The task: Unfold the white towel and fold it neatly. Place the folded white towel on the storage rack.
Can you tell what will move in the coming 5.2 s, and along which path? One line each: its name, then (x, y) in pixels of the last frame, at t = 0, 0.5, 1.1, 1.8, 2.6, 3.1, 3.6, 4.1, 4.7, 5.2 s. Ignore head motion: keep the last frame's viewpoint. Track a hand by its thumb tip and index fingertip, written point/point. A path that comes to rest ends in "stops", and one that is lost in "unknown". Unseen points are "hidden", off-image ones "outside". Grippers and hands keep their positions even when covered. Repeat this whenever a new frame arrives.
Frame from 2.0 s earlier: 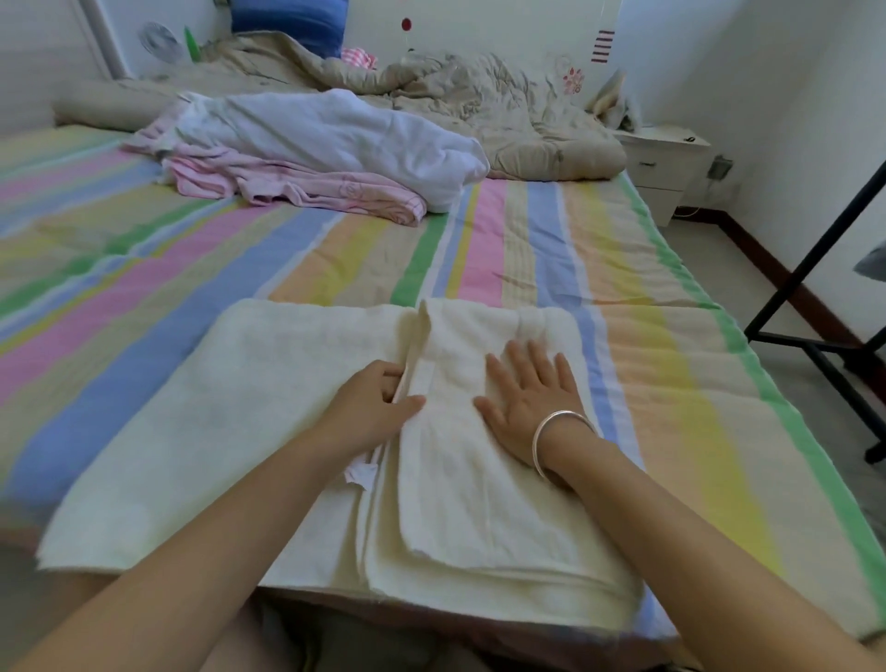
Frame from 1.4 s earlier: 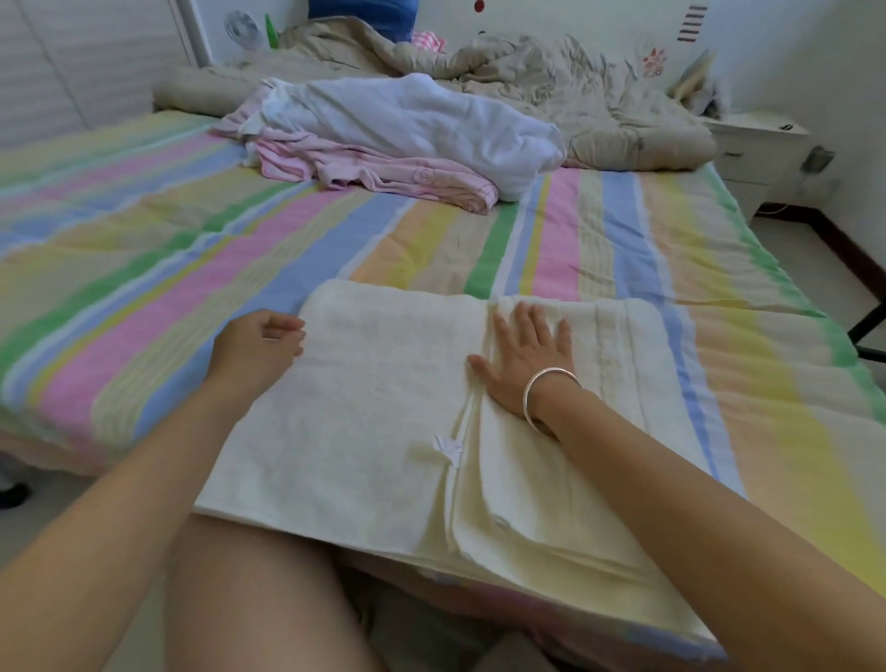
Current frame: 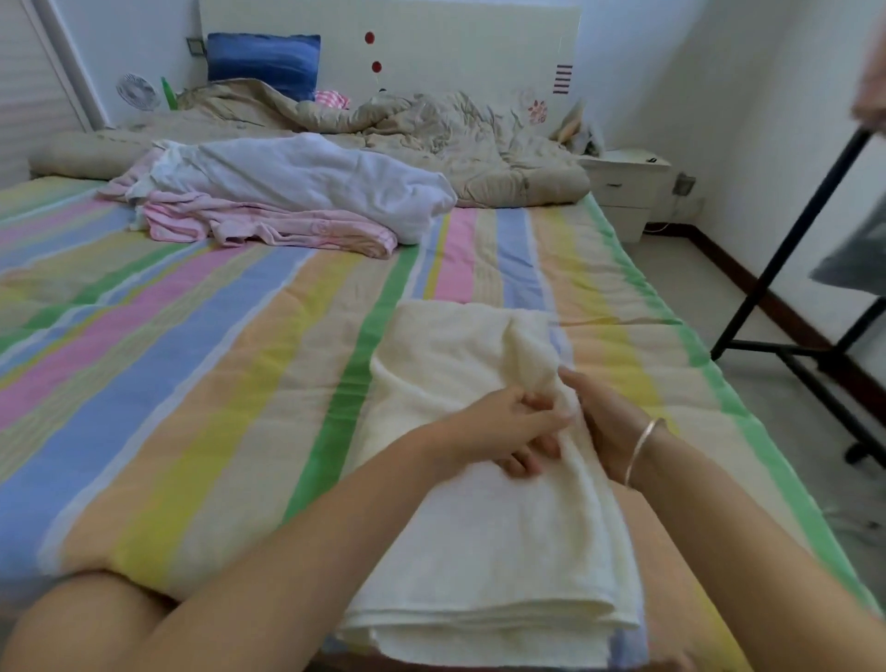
cream white towel: (485, 478) (463, 450) (484, 453) (496, 460) (474, 466) (415, 439) (400, 405) (383, 400) (52, 468) outside
left hand: (573, 413)/(562, 416) (385, 346)/(384, 313) (459, 399)/(401, 337) (509, 441)/(504, 417) (398, 387)/(362, 371) (394, 371)/(371, 341) (308, 356)/(291, 326) (305, 378)/(285, 390) (23, 388)/(29, 411) outside
right hand: (551, 368)/(522, 398) (496, 299)/(532, 337) (557, 325)/(568, 367) (585, 409)/(578, 374) (452, 324)/(470, 315) (483, 345)/(516, 367) (477, 359)/(481, 384) (467, 378)/(485, 371) (210, 424)/(268, 434) outside

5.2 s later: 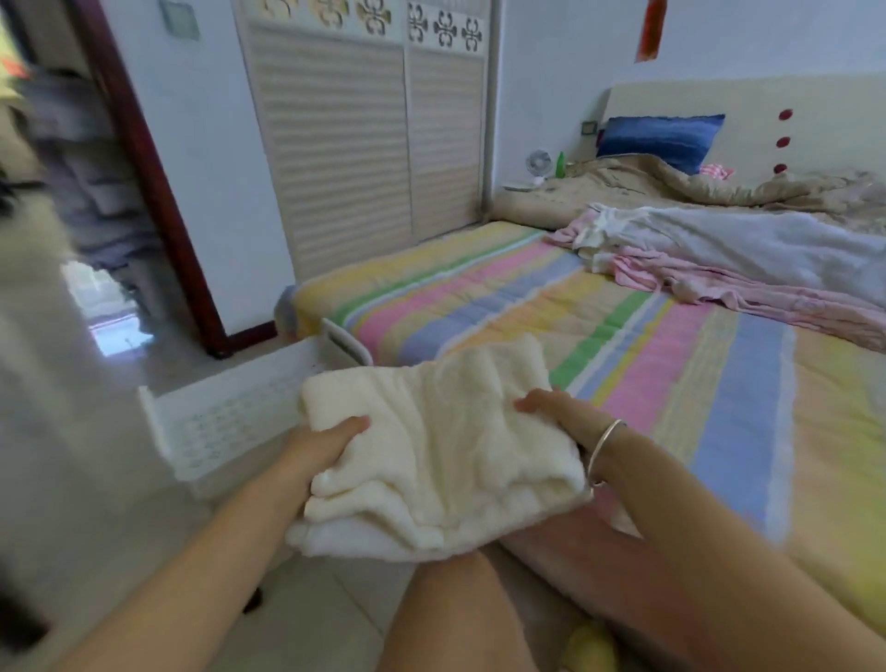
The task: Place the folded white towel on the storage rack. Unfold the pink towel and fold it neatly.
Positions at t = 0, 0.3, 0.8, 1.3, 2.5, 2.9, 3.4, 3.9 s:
cream white towel: (436, 446) (318, 392) (264, 380) (256, 391) (346, 345) hidden hidden hidden
left hand: (376, 413)/(343, 436) (255, 384)/(233, 415) (190, 398)/(138, 389) (192, 411)/(158, 378) (528, 315)/(538, 309) (668, 343)/(662, 323) stops
right hand: (511, 404)/(510, 394) (380, 341)/(386, 340) (315, 334)/(321, 328) (320, 366)/(325, 347) (576, 339)/(571, 330) (730, 362)/(736, 342) (727, 291)/(752, 271) (722, 315)/(737, 317)

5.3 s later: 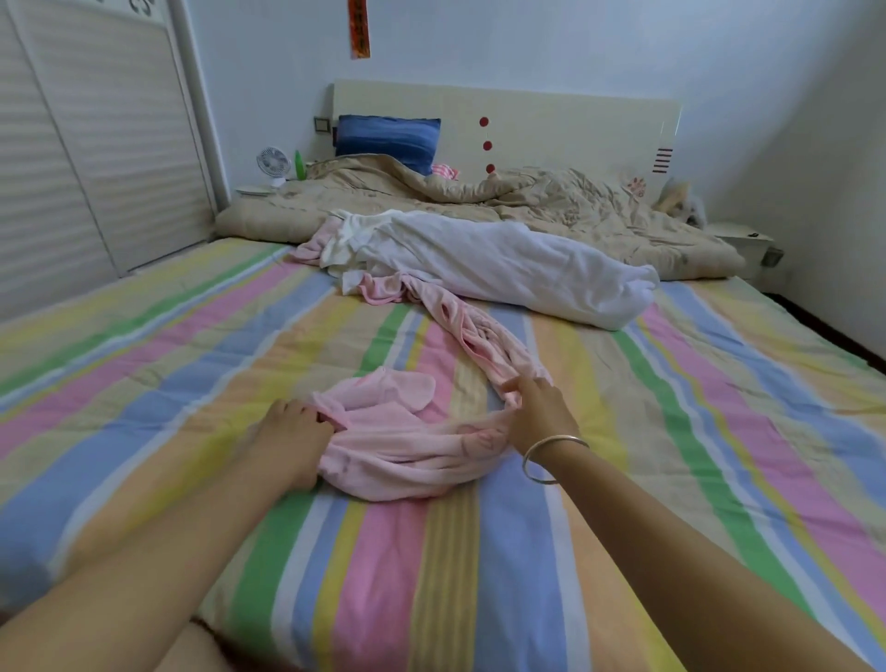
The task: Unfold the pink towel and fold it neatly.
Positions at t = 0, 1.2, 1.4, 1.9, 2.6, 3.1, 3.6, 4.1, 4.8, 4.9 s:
pink printed towel: (443, 441) (499, 486) (443, 486) (440, 451) (442, 476) (446, 462) (511, 449) (782, 457) (673, 449) (662, 453)
left hand: (325, 454)/(338, 419) (504, 480)/(511, 486) (420, 475)/(410, 465) (441, 400)/(444, 406) (421, 392)/(409, 386) (490, 377)/(466, 372) (497, 332)/(484, 339) (727, 311)/(708, 268) (759, 477)/(741, 476) (745, 504)/(717, 487)
right hand: (513, 412)/(502, 386) (597, 414)/(578, 468) (567, 410)/(561, 438) (547, 441)/(554, 442) (535, 412)/(532, 426) (506, 379)/(511, 392) (663, 373)/(667, 374) outside (755, 533)/(746, 513) (746, 508)/(745, 513)

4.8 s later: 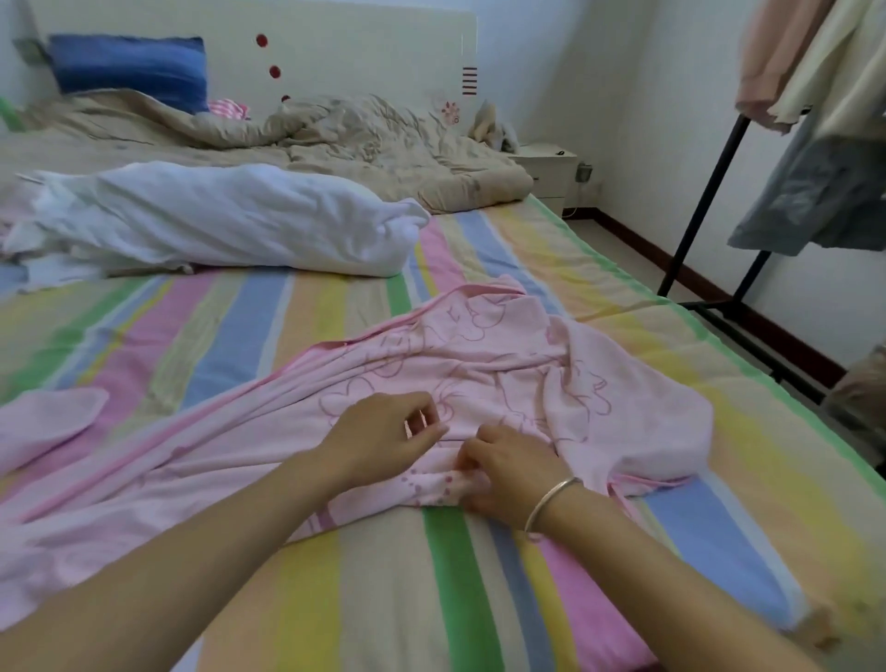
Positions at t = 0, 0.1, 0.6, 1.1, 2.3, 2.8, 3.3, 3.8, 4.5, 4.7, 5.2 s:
pink printed towel: (332, 430) (324, 436) (290, 477) (384, 446) (342, 416) (389, 435) (391, 448) (387, 474) (362, 461) (334, 441) (401, 388)
left hand: (447, 427)/(434, 429) (429, 463)/(419, 446) (310, 453)/(291, 463) (384, 341)/(366, 335) (482, 353)/(483, 345) (628, 537)/(581, 501) (457, 570)/(510, 490) (500, 663)/(525, 647) (486, 453)/(496, 464) (453, 401)/(465, 408) (439, 299)/(445, 293)
right hand: (449, 487)/(458, 460) (447, 460)/(455, 461) (340, 456)/(340, 462) (496, 315)/(490, 301) (556, 332)/(556, 339) (645, 434)/(640, 437) (708, 423)/(702, 427) (719, 495)/(731, 505) (660, 430)/(685, 453) (595, 378)/(596, 391) (529, 294)/(531, 296)

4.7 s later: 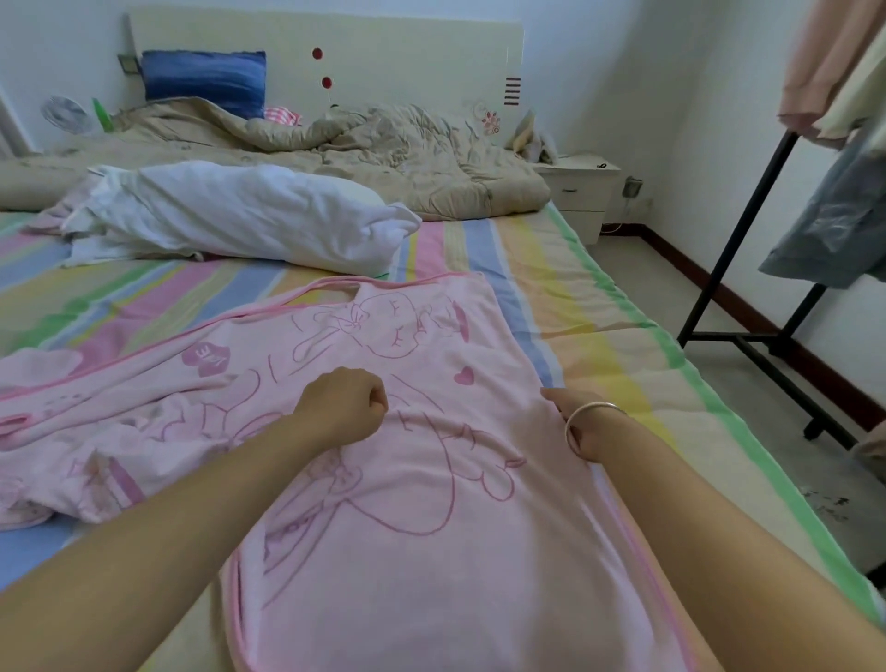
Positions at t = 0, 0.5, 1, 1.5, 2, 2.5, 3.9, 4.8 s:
pink printed towel: (242, 423) (349, 390) (389, 374) (423, 380) (413, 382) (363, 387) (212, 398) (59, 429)
left hand: (367, 400)/(383, 409) (406, 302)/(416, 297) (400, 278)/(403, 282) (434, 273)/(437, 274) (431, 286)/(436, 275) (471, 409)/(468, 380) outside outside
right hand: (533, 396)/(539, 411) (503, 304)/(501, 306) (494, 278)/(502, 293) (530, 282)/(537, 286) (521, 283)/(532, 272) (521, 454)/(529, 451) (106, 377)/(120, 379) (38, 285)/(50, 264)

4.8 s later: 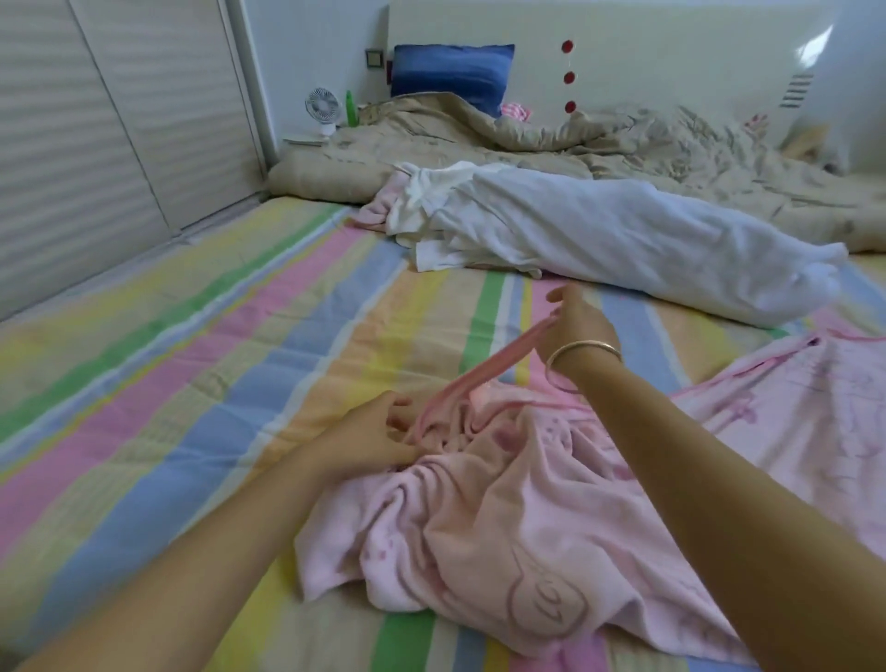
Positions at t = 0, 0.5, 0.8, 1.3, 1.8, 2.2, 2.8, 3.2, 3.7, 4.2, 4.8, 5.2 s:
pink printed towel: (609, 506) (591, 508) (654, 511) (655, 516) (471, 396) (439, 434) (532, 444) (443, 514) (434, 564) (588, 579) (674, 555) (680, 620)
left hand: (439, 453)/(420, 413) (434, 467)/(433, 427) (448, 432)/(431, 425) (469, 461)/(471, 456) (264, 276)/(259, 289) (225, 382)/(231, 382) (315, 401)/(329, 407) (102, 383)/(111, 400) (188, 500)/(194, 458) outside (562, 615)/(565, 615) outside/(604, 653)
right hand: (555, 324)/(549, 297) (463, 335)/(483, 353) (633, 347)/(607, 336) (567, 378)/(570, 382) (433, 157)/(472, 167) (335, 334)/(347, 315) (359, 511)/(362, 482) (69, 453)/(82, 442) (197, 626)/(184, 607) outside outside outside

